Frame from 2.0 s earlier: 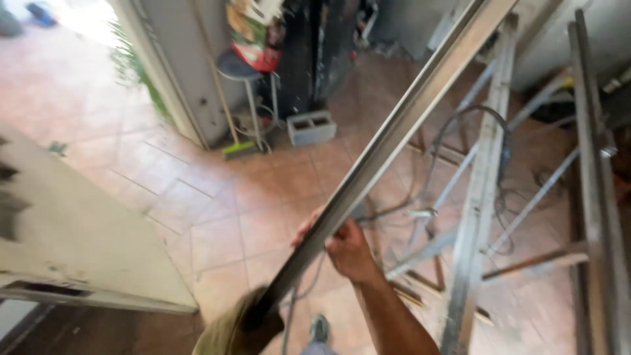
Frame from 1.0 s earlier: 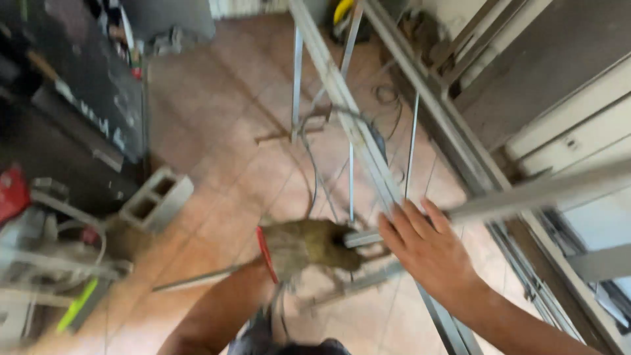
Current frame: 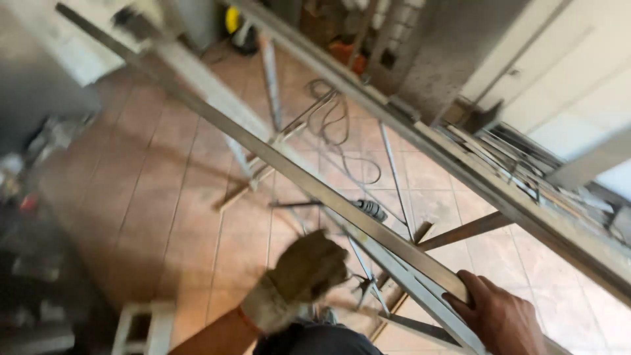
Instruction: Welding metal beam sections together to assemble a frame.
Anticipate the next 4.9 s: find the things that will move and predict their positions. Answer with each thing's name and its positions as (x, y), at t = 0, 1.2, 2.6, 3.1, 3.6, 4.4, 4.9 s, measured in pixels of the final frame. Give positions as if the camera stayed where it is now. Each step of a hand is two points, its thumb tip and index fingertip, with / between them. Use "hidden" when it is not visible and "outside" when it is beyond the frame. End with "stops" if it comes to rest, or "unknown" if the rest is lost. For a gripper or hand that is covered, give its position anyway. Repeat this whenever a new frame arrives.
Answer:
long steel beam: (355, 217) (328, 155) (341, 211) (367, 231) (370, 236) (342, 209) (303, 177)
black welding torch: (370, 209) (240, 203) (342, 166) (325, 187) (318, 173) stops
left hand: (345, 260)/(341, 255) (242, 218)/(242, 213) (334, 160)/(328, 132) (314, 185)/(325, 145) (282, 173)/(305, 150) (329, 206)/(343, 190) (295, 163)/(301, 139)
right hand: (447, 298)/(459, 277) (394, 233)/(406, 228) (350, 237)/(365, 217) (369, 249)/(384, 242) (355, 238)/(372, 230) (357, 242)/(370, 229) (365, 261)/(379, 241)

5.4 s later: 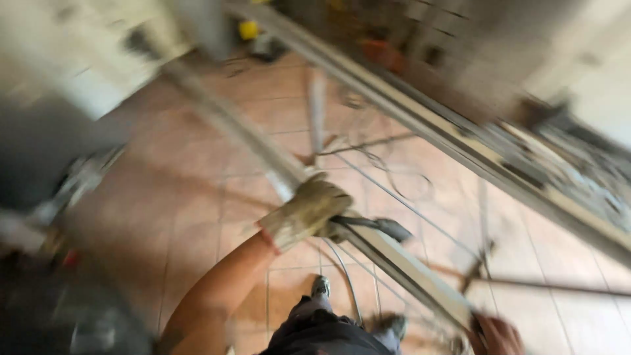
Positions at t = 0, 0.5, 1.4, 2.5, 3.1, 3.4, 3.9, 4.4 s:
long steel beam: (360, 235) (438, 286) outside outside outside outside outside outside
left hand: (347, 223)/(355, 209) (421, 305)/(433, 257) outside outside outside outside outside outside

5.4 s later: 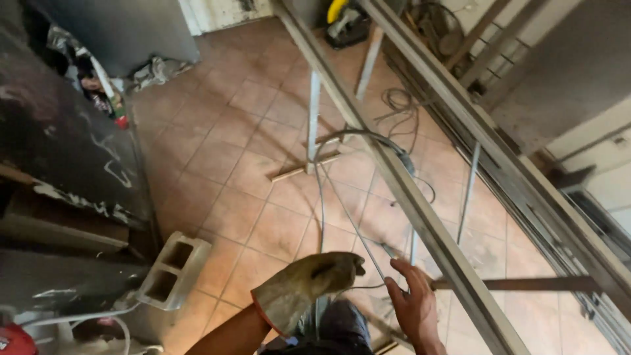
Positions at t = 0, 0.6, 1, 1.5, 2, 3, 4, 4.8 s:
black welding torch: (404, 161) (404, 161) (404, 161) (404, 161) (404, 161) (404, 161) (390, 173) (425, 268)
left hand: (344, 269)/(359, 260) (288, 62)/(298, 52) (242, 14)/(238, 13) outside outside outside (380, 95)/(400, 105) (420, 124)/(438, 132)
right hand: (391, 279)/(393, 263) (313, 98)/(316, 90) (276, 18)/(277, 14) outside outside (198, 12)/(206, 20) (318, 146)/(326, 152) (397, 196)/(412, 201)

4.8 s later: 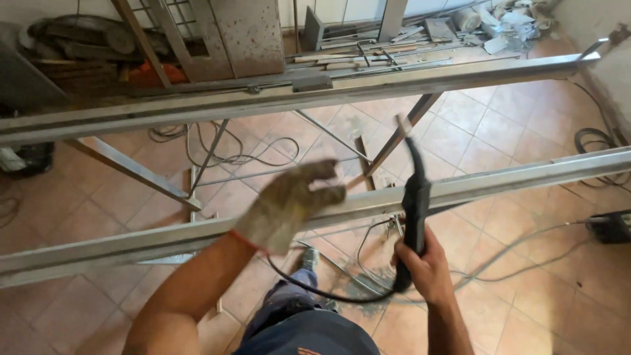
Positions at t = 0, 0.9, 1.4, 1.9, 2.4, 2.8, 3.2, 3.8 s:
black welding torch: (415, 212) (405, 169) (461, 200) (444, 225) (400, 217) (416, 222) (430, 213) (412, 194)
small metal plate: (312, 83) (322, 81) (377, 167) (308, 220) (283, 226) (286, 226) (268, 222) (268, 222)
left hand: (347, 205)/(346, 179) (321, 88)/(319, 69) (391, 150)/(392, 139) (304, 223)/(309, 200) (275, 229)/(282, 210) (274, 226)/(281, 210) (325, 137)/(321, 117) (315, 89)/(319, 73)
right hand: (399, 246)/(402, 229) (403, 223)/(401, 208) (446, 249)/(442, 235) (442, 262)/(435, 250) (409, 258)/(404, 246) (420, 260)/(413, 247) (427, 260)/(422, 247) (407, 247)/(406, 235)

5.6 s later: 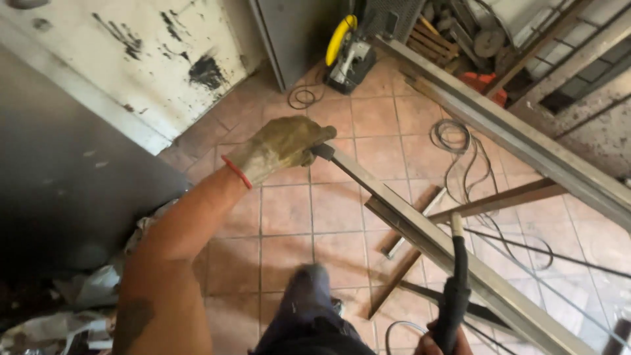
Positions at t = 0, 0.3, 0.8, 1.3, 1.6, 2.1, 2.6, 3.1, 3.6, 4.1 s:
black welding torch: (455, 298) (377, 254) (353, 233) (384, 298) outside outside outside outside outside hidden
small metal plate: (321, 150) (314, 126) (312, 120) (349, 132) (347, 155) hidden hidden hidden hidden hidden
small metal plate: (321, 151) (315, 130) (313, 126) (351, 138) (455, 344) outside outside outside outside hidden
left hand: (306, 155)/(325, 139) (305, 131)/(321, 121) (303, 125)/(324, 113) (362, 140)/(352, 131) (439, 354)/(464, 342) outside outside outside outside unknown
right hand: (447, 331)/(432, 327) (353, 285)/(360, 280) (324, 254)/(332, 254) (351, 317)/(359, 315) outside outside unknown

